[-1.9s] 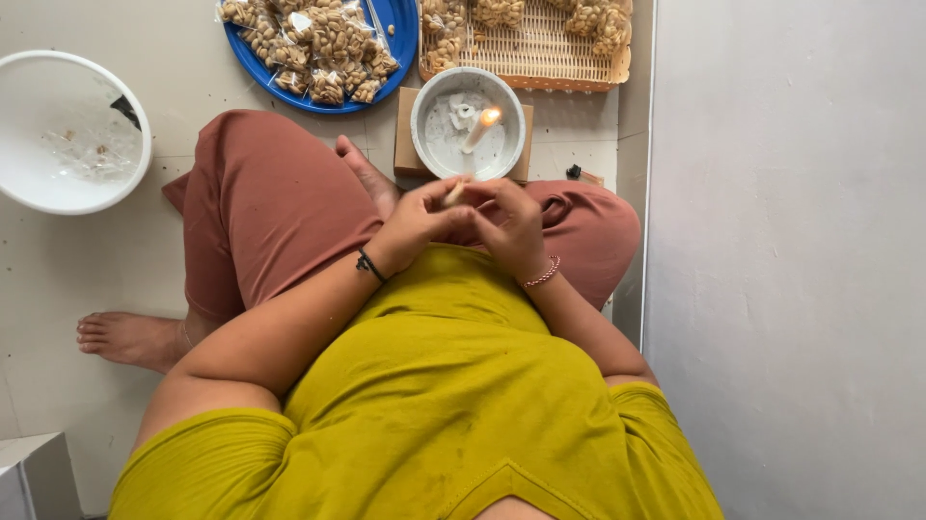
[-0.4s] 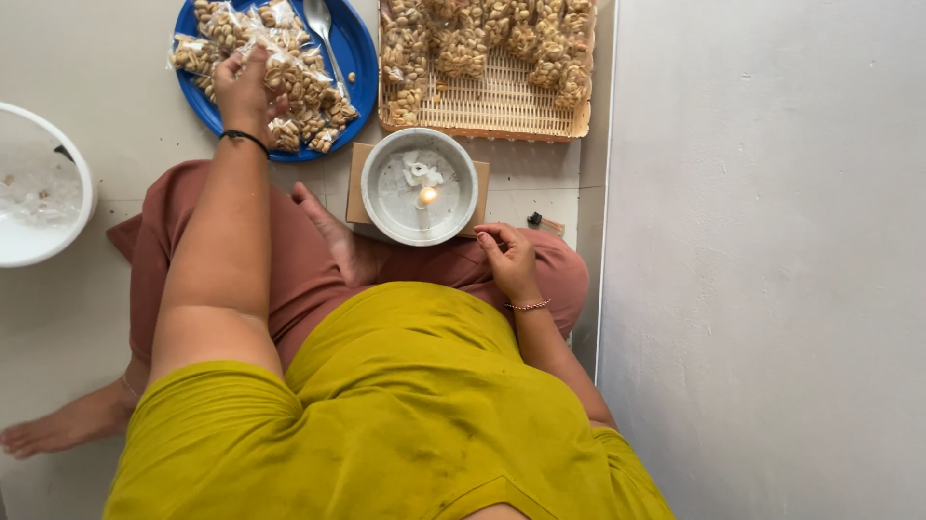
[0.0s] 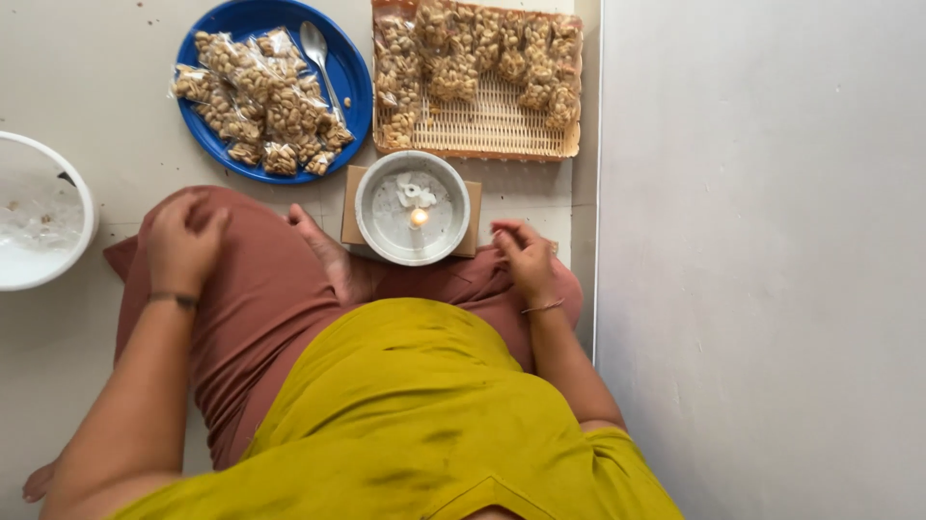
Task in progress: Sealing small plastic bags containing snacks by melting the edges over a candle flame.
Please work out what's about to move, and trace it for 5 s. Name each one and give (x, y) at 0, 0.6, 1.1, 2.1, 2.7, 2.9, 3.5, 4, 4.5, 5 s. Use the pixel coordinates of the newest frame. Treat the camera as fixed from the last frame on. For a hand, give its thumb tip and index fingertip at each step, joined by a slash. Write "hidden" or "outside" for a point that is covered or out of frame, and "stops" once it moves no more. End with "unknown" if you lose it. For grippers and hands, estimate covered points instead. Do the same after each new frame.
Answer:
small clear bag of peanuts: (537, 92) (538, 83) (537, 80) (583, 229) (420, 324) (416, 321) (418, 317) stops
left hand: (229, 216)/(209, 199) (229, 223)/(215, 200) (232, 223)/(220, 203) (235, 241)/(217, 216) (441, 338)/(441, 303) (431, 330)/(434, 301) (431, 338)/(434, 295) (431, 321)/(435, 299) (431, 305)/(433, 297) (428, 297)/(424, 290)
right hand: (500, 234)/(495, 221) (543, 93)/(544, 83) (541, 94)/(543, 92) (610, 230)/(614, 232) (433, 321)/(434, 315) (431, 323)/(433, 302) (434, 318)/(438, 303) (433, 312)/(438, 304) (438, 302)/(443, 300) (438, 304)/(442, 283)

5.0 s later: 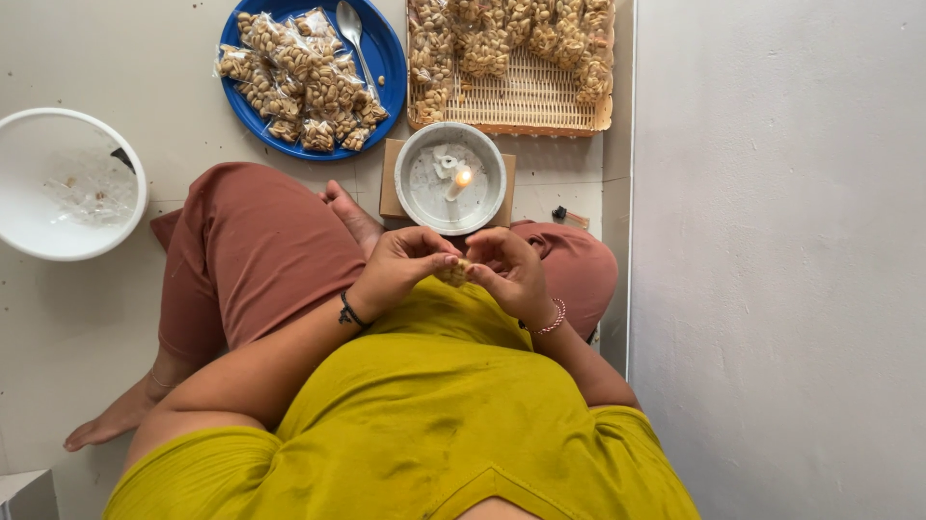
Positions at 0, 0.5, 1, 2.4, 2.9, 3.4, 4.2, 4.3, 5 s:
small clear bag of peanuts: (456, 272) (455, 277) (456, 275) (461, 279) (461, 279) (463, 283) (459, 289) stops
right hand: (468, 266)/(471, 246) (467, 264)/(471, 264) (465, 263)/(472, 258) (474, 256)/(473, 252) (475, 257)/(473, 249) (477, 262)/(472, 252) (476, 266)/(471, 262) (476, 264)/(470, 262) (466, 268)/(462, 267)

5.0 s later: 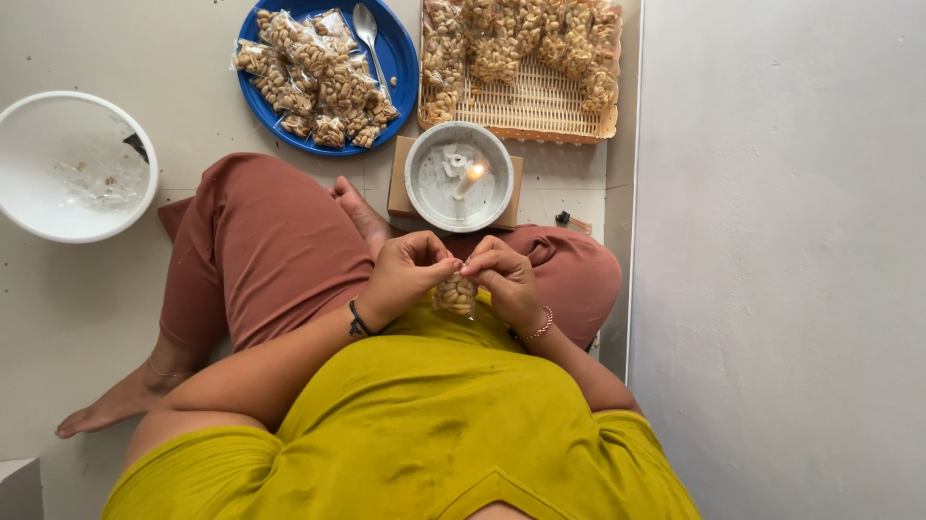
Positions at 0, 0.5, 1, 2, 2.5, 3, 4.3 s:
small clear bag of peanuts: (456, 293) (454, 262) (451, 260) (462, 278) (461, 272) (464, 275) (459, 251)
left hand: (452, 268)/(446, 267) (453, 250)/(445, 242) (450, 246)/(454, 232) (447, 258)/(455, 259) (462, 252)/(467, 242) (460, 255)/(468, 252) (459, 234)/(453, 211)
right hand: (468, 272)/(465, 271) (487, 245)/(464, 236) (468, 240)/(461, 235) (480, 262)/(482, 265) (480, 256)/(479, 261) (479, 260)/(481, 258) (476, 233)/(472, 233)

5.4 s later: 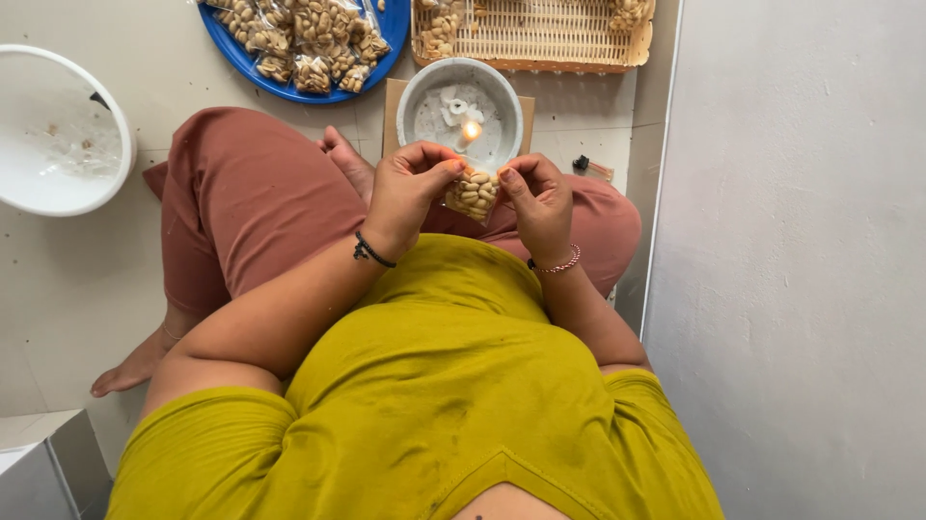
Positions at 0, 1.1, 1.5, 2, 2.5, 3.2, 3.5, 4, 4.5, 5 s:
small clear bag of peanuts: (473, 195) (474, 186) (475, 184) (476, 183) (474, 182) (469, 180) (467, 179) (466, 176) (464, 175) (456, 179)
left hand: (464, 164)/(458, 158) (465, 151)/(459, 150) (465, 152)/(461, 151) (465, 152)/(459, 151) (462, 151)/(456, 150) (456, 148)/(452, 146) (454, 148)/(449, 145) (451, 146)/(445, 145) (446, 145)/(441, 146) (439, 152)/(434, 151)
right hand: (505, 168)/(503, 172) (511, 159)/(510, 164) (511, 158)/(510, 164) (513, 157)/(510, 164) (507, 154)/(507, 161) (503, 151)/(501, 157) (501, 147)/(500, 153) (497, 145)/(496, 151) (491, 144)/(494, 151) (482, 152)/(487, 155)

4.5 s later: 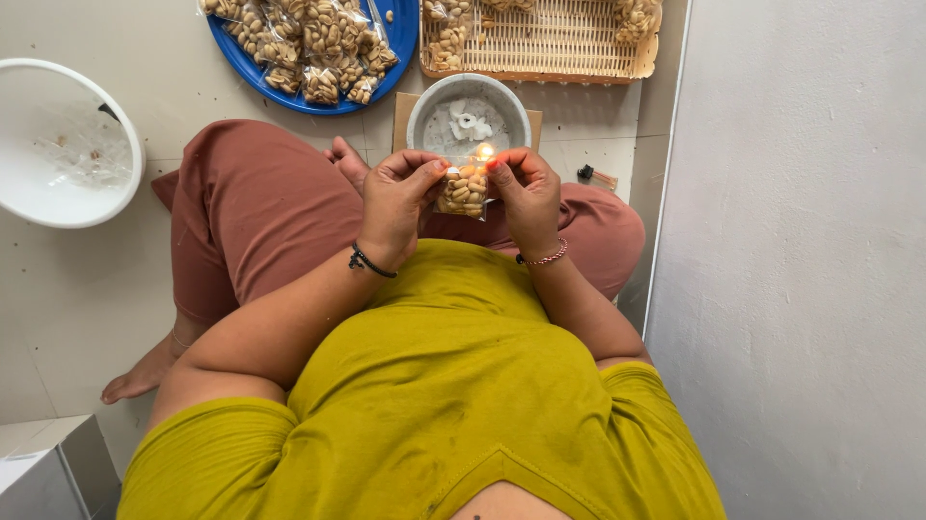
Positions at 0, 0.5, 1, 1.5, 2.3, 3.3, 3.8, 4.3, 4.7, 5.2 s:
small clear bag of peanuts: (463, 189) (456, 194) (464, 204) (476, 220) (479, 202) (460, 202) (457, 223) (454, 193) (447, 197) (479, 209)
left hand: (445, 161)/(441, 161) (438, 168)/(434, 166) (453, 182)/(447, 178) (471, 196)/(468, 192) (475, 169)/(470, 168) (455, 173)/(450, 168) (461, 202)/(459, 195) (451, 219)/(442, 185) (441, 221)/(434, 199) (466, 250)/(463, 208)
right hand: (491, 159)/(494, 165) (482, 167)/(487, 169) (491, 182)/(495, 182) (491, 196)/(491, 197) (508, 178)/(512, 187) (482, 179)/(483, 178) (466, 204)/(470, 212) (454, 219)/(459, 205) (443, 228)/(451, 211) (490, 255)/(500, 235)

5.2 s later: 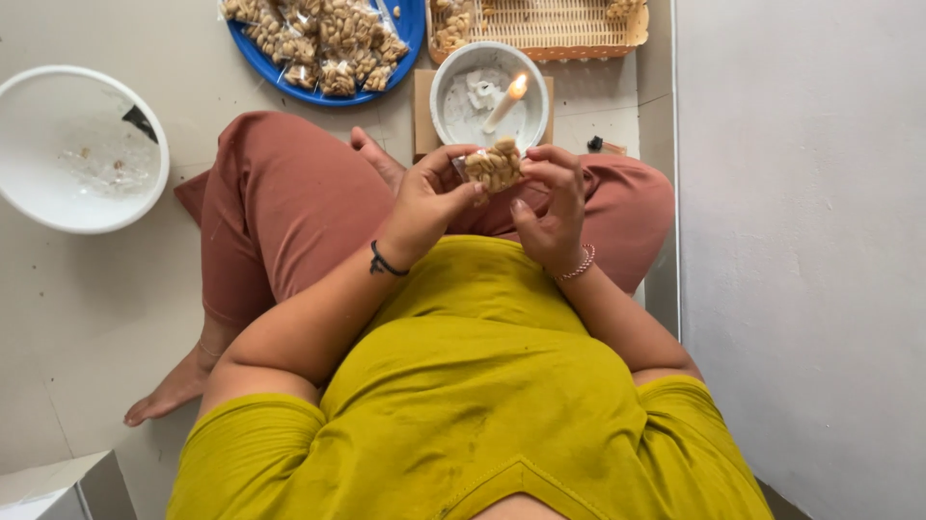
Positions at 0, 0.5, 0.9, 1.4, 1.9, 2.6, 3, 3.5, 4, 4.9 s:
small clear bag of peanuts: (493, 168) (520, 184) (528, 180) (521, 181) (496, 209) outside stops
small clear bag of peanuts: (622, 9) (622, 9) (622, 9) (622, 9) (622, 9) (622, 9) outside (626, 7) (647, 63) (506, 173)
left hand: (488, 189)/(481, 149) (535, 200)/(534, 176) (543, 198)/(546, 159) (532, 188)/(526, 145) (506, 206)/(500, 183) (343, 61)/(345, 57) (332, 54)/(343, 54) (335, 51)/(344, 52) (346, 60)/(336, 49) (526, 187)/(526, 133)
right hand: (513, 191)/(521, 166) (541, 194)/(541, 178) (543, 188)/(552, 171) (531, 195)/(536, 159) (525, 207)/(510, 206) (624, 61)/(621, 57) outside outside (678, 37)/(690, 45) (540, 162)/(539, 159)

